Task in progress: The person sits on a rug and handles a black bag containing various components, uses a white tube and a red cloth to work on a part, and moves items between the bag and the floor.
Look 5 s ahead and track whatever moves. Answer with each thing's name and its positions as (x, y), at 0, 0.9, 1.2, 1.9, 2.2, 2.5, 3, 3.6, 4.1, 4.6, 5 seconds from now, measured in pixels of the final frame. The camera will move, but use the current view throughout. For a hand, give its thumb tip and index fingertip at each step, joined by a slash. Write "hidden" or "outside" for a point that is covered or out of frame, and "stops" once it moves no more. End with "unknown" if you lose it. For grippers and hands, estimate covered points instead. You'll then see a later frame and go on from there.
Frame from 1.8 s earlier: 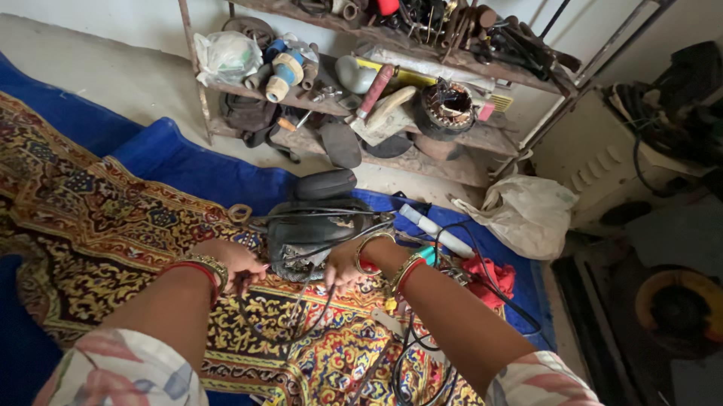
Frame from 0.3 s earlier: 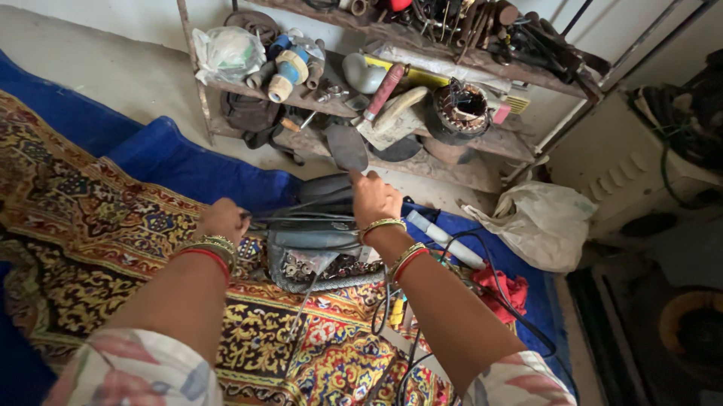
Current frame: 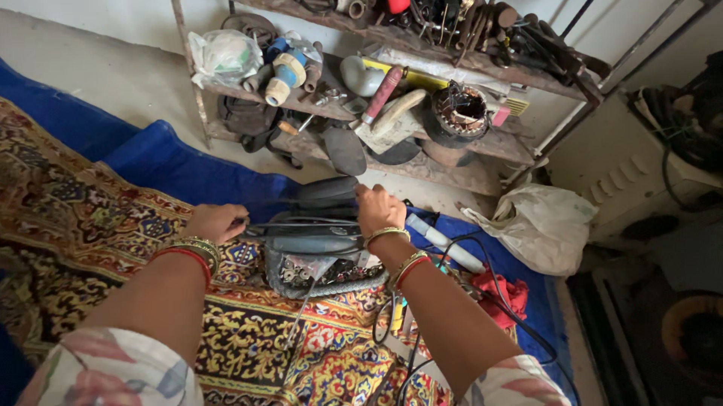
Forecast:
black power cord: (311, 223) (341, 227) (342, 228) (345, 228) (341, 227) (341, 224) (343, 224) (347, 229) (342, 227) (333, 227) (322, 231)
left hand: (246, 226)/(246, 214) (275, 212)/(266, 218) (278, 216)/(268, 219) (277, 217)/(266, 221) (279, 216)/(266, 223) (279, 214)/(264, 223) (282, 215)/(270, 224) (289, 216)/(273, 220) (286, 220)/(266, 216) (273, 220)/(251, 226) (252, 246)/(243, 241)
right hand: (363, 199)/(359, 193) (399, 218)/(406, 218) (401, 214)/(404, 230) (409, 199)/(395, 215) (394, 217)/(390, 221) (398, 230)/(396, 218) (396, 220)/(394, 204) (404, 232)/(400, 224) (394, 243)/(402, 231) stops

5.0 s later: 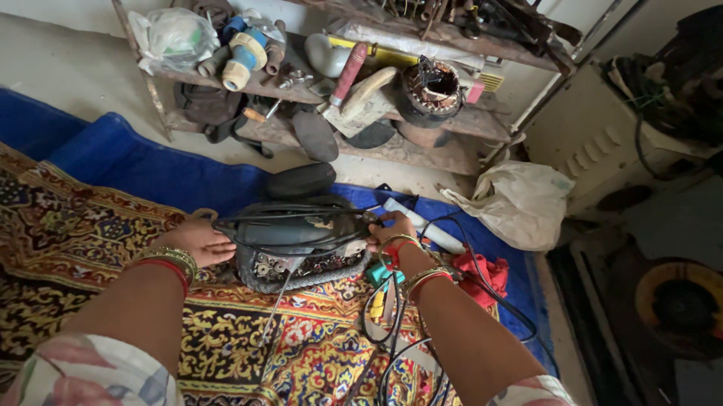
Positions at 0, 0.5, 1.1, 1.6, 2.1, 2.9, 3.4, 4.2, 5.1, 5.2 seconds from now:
black power cord: (299, 223) (300, 223) (305, 223) (321, 227) (310, 221) (301, 229) (270, 219) (264, 217) (291, 219) (288, 217)
left hand: (228, 243)/(219, 238) (226, 251)/(224, 222) (239, 246)/(233, 223) (285, 237)/(285, 210) (274, 257)/(274, 265) (256, 236)/(252, 237) (207, 244)/(223, 230) (215, 233)/(214, 220) (216, 237)/(218, 232) (215, 226)/(221, 228)
right hand: (370, 227)/(378, 218) (369, 228)/(378, 218) (348, 246)/(362, 235) (246, 269)/(251, 265) (308, 275)/(313, 267) (358, 252)/(352, 243) (283, 187)/(294, 188) (286, 186)/(290, 184) (337, 193)/(347, 192) (336, 194)/(346, 192)

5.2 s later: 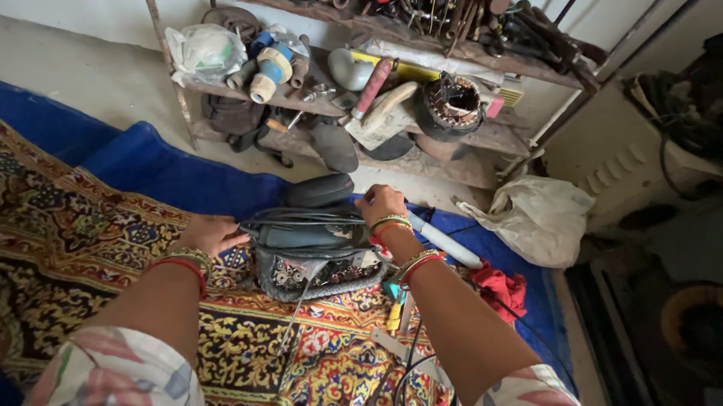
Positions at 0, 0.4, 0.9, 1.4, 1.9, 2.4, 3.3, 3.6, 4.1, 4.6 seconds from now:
black power cord: (307, 223) (308, 222) (327, 220) (347, 222) (344, 224) (341, 223) (337, 225) (336, 228) (327, 227) (351, 238)
left hand: (235, 229)/(241, 232) (232, 206)/(240, 223) (287, 202)/(280, 205) (364, 237)/(372, 209) (387, 251)/(383, 217) (382, 250)/(380, 215) (385, 253)/(383, 215) (375, 261)/(379, 215) (377, 244)/(378, 242) (394, 265)/(394, 272)
right hand: (356, 202)/(365, 200) (358, 206)/(365, 203) (369, 207)/(377, 215) (388, 216)/(397, 211) (390, 222)/(399, 213) (397, 222)/(398, 217) (399, 240)/(396, 232) (377, 263)/(406, 228) (401, 270)/(405, 260) (393, 268)/(401, 255)

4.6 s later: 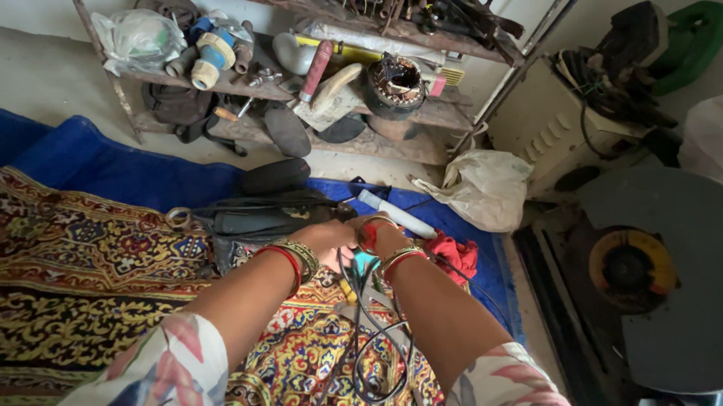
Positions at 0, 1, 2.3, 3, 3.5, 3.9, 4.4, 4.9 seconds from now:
black power cord: (311, 220) (301, 219) (276, 220) (269, 218) (274, 220) (273, 220) (272, 217) (263, 218)
left hand: (353, 239)/(355, 247) (252, 237)/(259, 231) (195, 216)/(195, 226) (163, 221)/(153, 222) (189, 208)/(175, 225) (183, 215)/(157, 242) (167, 234)/(152, 242) (174, 199)/(175, 201)
right hand: (355, 245)/(362, 233) (336, 222)/(342, 205) stops

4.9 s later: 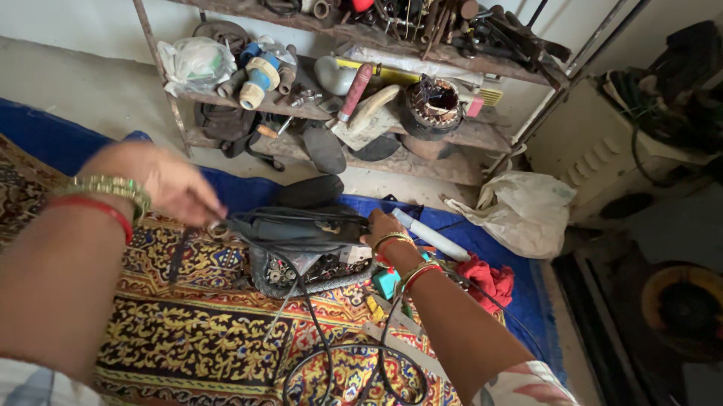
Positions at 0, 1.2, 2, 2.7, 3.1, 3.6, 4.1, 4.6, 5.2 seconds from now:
black power cord: (296, 231) (306, 223) (299, 216) (295, 206) (323, 215) (332, 218) (336, 222) stops
left hand: (216, 209)/(217, 211) (227, 216)/(214, 213) (279, 202)/(259, 193) (288, 206)/(264, 191) (287, 223)/(264, 191) (283, 226)/(273, 197) stops
right hand: (363, 240)/(373, 218) (363, 239)/(374, 217) (313, 237)/(319, 203) (298, 225)/(301, 204) (370, 187)/(359, 177) (409, 211)/(408, 207) (405, 229)/(405, 228) (427, 210)/(423, 198) (425, 234)/(426, 225)

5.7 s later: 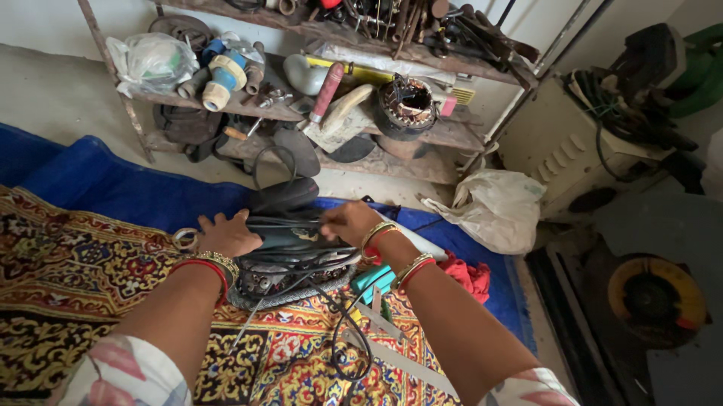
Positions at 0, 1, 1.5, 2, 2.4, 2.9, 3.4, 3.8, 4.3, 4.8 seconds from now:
black power cord: (296, 231) (316, 245) (327, 248) (298, 246) (303, 235) (287, 237) (290, 238) (289, 236) (290, 236) (307, 240)
left hand: (257, 241)/(244, 210) (267, 244)/(249, 214) (316, 244)/(307, 224) (327, 225)/(329, 243) (294, 208)/(292, 217) (243, 216)/(242, 205) (237, 219)/(238, 225) (228, 220)/(243, 207) (251, 231)/(253, 230) (310, 242)/(308, 249)
right hand: (329, 230)/(326, 227) (421, 298)/(423, 283) (365, 289)/(365, 297) (312, 257)/(315, 275) (319, 260)/(320, 270) (330, 265)/(334, 266) (345, 270)/(347, 226) (339, 263)/(336, 231) (333, 261)/(333, 231) (332, 264)/(332, 232)

